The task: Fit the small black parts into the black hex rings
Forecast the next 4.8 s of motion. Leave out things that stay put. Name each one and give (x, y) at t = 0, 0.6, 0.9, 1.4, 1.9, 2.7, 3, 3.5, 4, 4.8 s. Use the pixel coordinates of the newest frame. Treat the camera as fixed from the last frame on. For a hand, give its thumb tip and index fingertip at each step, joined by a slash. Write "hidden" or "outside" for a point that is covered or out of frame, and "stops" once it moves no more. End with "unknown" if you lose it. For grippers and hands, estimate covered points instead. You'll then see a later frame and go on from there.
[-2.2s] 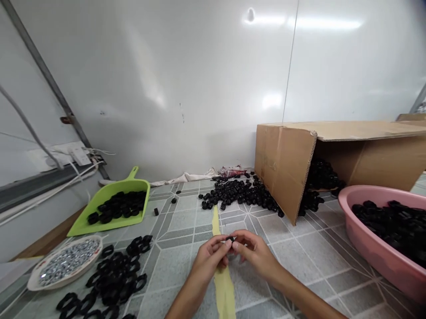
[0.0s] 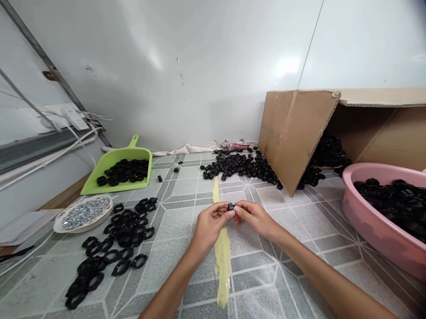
black hex ring: (230, 207) (231, 210) (230, 209) (228, 211) (228, 209) (231, 210) (231, 210) (237, 211) (241, 216) (240, 218)
left hand: (235, 211)/(233, 204) (231, 206)/(232, 212) (230, 204)/(229, 214) (228, 204)/(229, 216) (230, 204)/(232, 212) (234, 207)/(235, 207) (234, 207)/(236, 207) (237, 212)/(242, 211) (245, 221)/(243, 215) (243, 225)/(244, 213)
right hand: (234, 208)/(234, 216) (234, 213)/(229, 210) (233, 214)/(230, 210) (238, 212)/(228, 212) (233, 209)/(228, 205) (235, 204)/(236, 212) (233, 207)/(235, 213) (236, 203)/(244, 222) (239, 202)/(245, 223) (236, 202)/(245, 226)

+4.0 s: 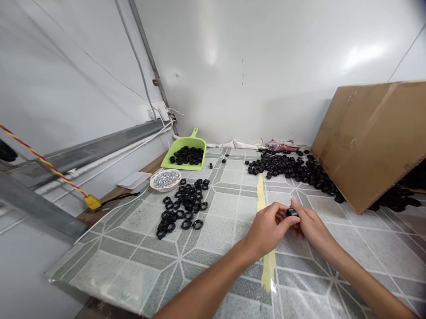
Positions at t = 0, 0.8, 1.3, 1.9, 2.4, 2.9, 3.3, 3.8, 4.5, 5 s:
black hex ring: (292, 214) (290, 216) (339, 245) hidden hidden hidden hidden hidden hidden hidden
black hex ring: hidden hidden hidden (248, 197) (256, 191) (256, 191) (262, 198) (274, 205) (279, 210) (279, 210)
small black insert: hidden hidden hidden hidden (269, 174) (270, 173) (275, 195) (278, 205) (281, 210) (280, 210)
left hand: (299, 219)/(295, 214) (295, 223)/(295, 213) (248, 220)/(249, 207) (255, 197)/(250, 197) (261, 191)/(256, 188) (262, 194)/(257, 190) (272, 201)/(262, 200) (283, 208)/(276, 208) (283, 210)/(282, 219) (286, 217)/(282, 215)
right hand: (291, 200)/(293, 223) (286, 200)/(293, 226) (352, 245)/(333, 245) (362, 211)/(348, 206) (271, 176)/(268, 173) (272, 178)/(268, 175) (276, 194)/(274, 191) (280, 212)/(276, 207) (284, 215)/(279, 209) (285, 210)/(284, 219)

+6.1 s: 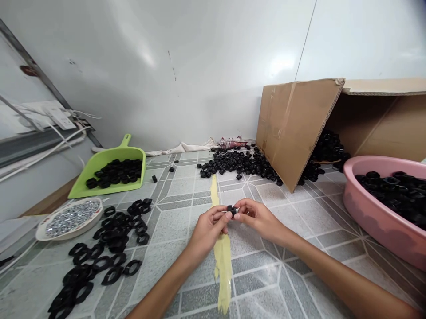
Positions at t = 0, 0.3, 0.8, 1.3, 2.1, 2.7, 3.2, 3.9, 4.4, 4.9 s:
black hex ring: (231, 211) (232, 213) (233, 212) (233, 213) (240, 221) (240, 222) (324, 239) hidden hidden hidden
small black insert: (232, 211) (233, 212) (234, 212) (234, 212) (240, 221) (240, 222) (324, 239) hidden hidden hidden
black hex ring: hidden hidden hidden hidden hidden hidden hidden (218, 208) (217, 204) (227, 208)
small black insert: hidden hidden hidden hidden hidden hidden hidden (245, 196) (237, 186) (231, 210)
left hand: (234, 212)/(232, 210) (236, 215)/(234, 214) (237, 216)/(234, 211) (237, 216)/(235, 214) (242, 228)/(242, 220) (237, 230)/(241, 217) (163, 230)/(151, 221) (225, 203)/(225, 199) (218, 204)/(218, 197) (227, 210)/(228, 205)
right hand: (234, 215)/(234, 209) (235, 214)/(235, 213) (238, 207)/(239, 211) (236, 214)/(236, 211) (235, 209)/(246, 228) (237, 209)/(242, 231) (308, 242)/(298, 234) (247, 195)/(247, 193) (235, 185)/(238, 185) (232, 212)/(229, 206)

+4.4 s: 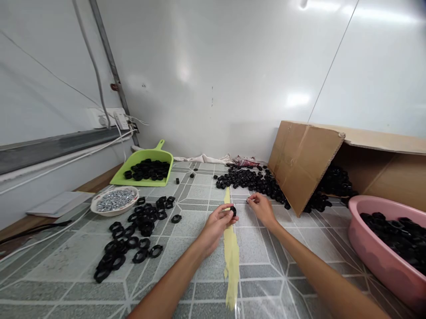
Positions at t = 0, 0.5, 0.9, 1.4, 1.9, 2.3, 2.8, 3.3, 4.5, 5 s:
black hex ring: (233, 212) (241, 217) (242, 220) (241, 221) (244, 222) (247, 224) (244, 222) (245, 224) (289, 230) hidden
small black insert: (249, 201) (244, 219) (244, 219) (241, 221) (245, 222) (249, 225) (245, 222) (246, 224) (289, 230) hidden
black hex ring: (176, 219) (176, 219) (176, 219) (176, 219) (176, 219) (176, 219) (176, 219) (176, 219) hidden (210, 213)
left hand: (236, 211)/(234, 206) (241, 218)/(241, 215) (244, 218)/(243, 217) (242, 215)/(244, 229) (248, 223)/(246, 219) (250, 224)/(247, 224) (246, 219)/(245, 221) (248, 221)/(248, 225) (200, 216)/(194, 207) (216, 214)/(216, 215)
right hand: (247, 199)/(249, 200) (245, 221)/(242, 216) (246, 222)/(242, 217) (250, 225)/(240, 222) (251, 214)/(248, 227) (250, 216)/(250, 228) (247, 221)/(247, 225) (246, 221)/(252, 236) (293, 237)/(292, 227) (361, 218)/(358, 220)

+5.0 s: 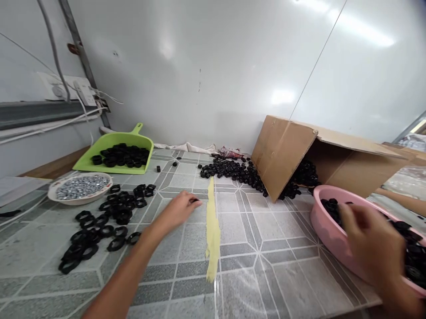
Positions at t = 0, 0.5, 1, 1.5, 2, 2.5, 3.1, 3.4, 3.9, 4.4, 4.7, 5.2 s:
black hex ring: (194, 201) (207, 204) (223, 207) (229, 208) (230, 212) (229, 211) (227, 212) (225, 214) (233, 215) (228, 209) (232, 212) (231, 208)
small black insert: hidden (234, 176) (229, 207) (230, 210) (229, 214) (228, 213) (225, 215) (224, 216) (231, 217) (227, 210) (231, 214) (230, 210)
left hand: (200, 202)/(199, 203) (213, 196)/(214, 202) (228, 210)/(225, 206) (231, 213)/(229, 209) (229, 210)/(233, 218) (231, 212)/(231, 216) (227, 207)/(227, 223) (225, 208)/(224, 223) (232, 215)/(232, 221) (230, 212)/(227, 213) (232, 219)/(230, 214) (231, 212)/(231, 214)
right hand: (321, 202)/(319, 204) (234, 179)/(233, 176) (232, 205)/(229, 203) (232, 207)/(228, 209) (232, 209)/(229, 212) (231, 208)/(228, 214) (229, 216)/(224, 211) (228, 218)/(226, 215) (232, 207)/(231, 215) (229, 211)/(227, 214) (233, 206)/(233, 226) (232, 211)/(232, 218)

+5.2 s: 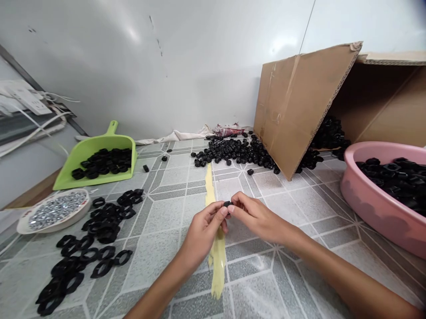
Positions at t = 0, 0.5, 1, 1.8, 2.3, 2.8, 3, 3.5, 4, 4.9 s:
black hex ring: (228, 206) (228, 206) (230, 210) (237, 219) (234, 214) hidden hidden hidden hidden hidden
small black insert: (228, 205) (228, 205) (232, 211) (237, 219) (234, 214) hidden hidden hidden hidden hidden
black hex ring: hidden hidden hidden hidden hidden (144, 190) (181, 186) (208, 205) (223, 205) (221, 209)
small black insert: (250, 172) (250, 172) (250, 172) (250, 172) (250, 172) (250, 172) (250, 172) (248, 177) (227, 205) (222, 209)
left hand: (230, 208)/(232, 208) (231, 209)/(233, 209) (234, 213)/(238, 211) (238, 229)/(237, 215) (188, 195)/(187, 189) (146, 192)/(145, 191) (183, 188)/(184, 187) (214, 207)/(215, 202) (225, 208)/(224, 200) (222, 203)/(227, 213)
right hand: (230, 207)/(234, 214) (232, 204)/(236, 218) (233, 204)/(238, 219) (232, 203)/(243, 222) (234, 204)/(238, 222) (415, 185)/(410, 175) (293, 188)/(286, 178) (244, 180)/(244, 177) (226, 208)/(223, 200) (235, 212)/(218, 208)

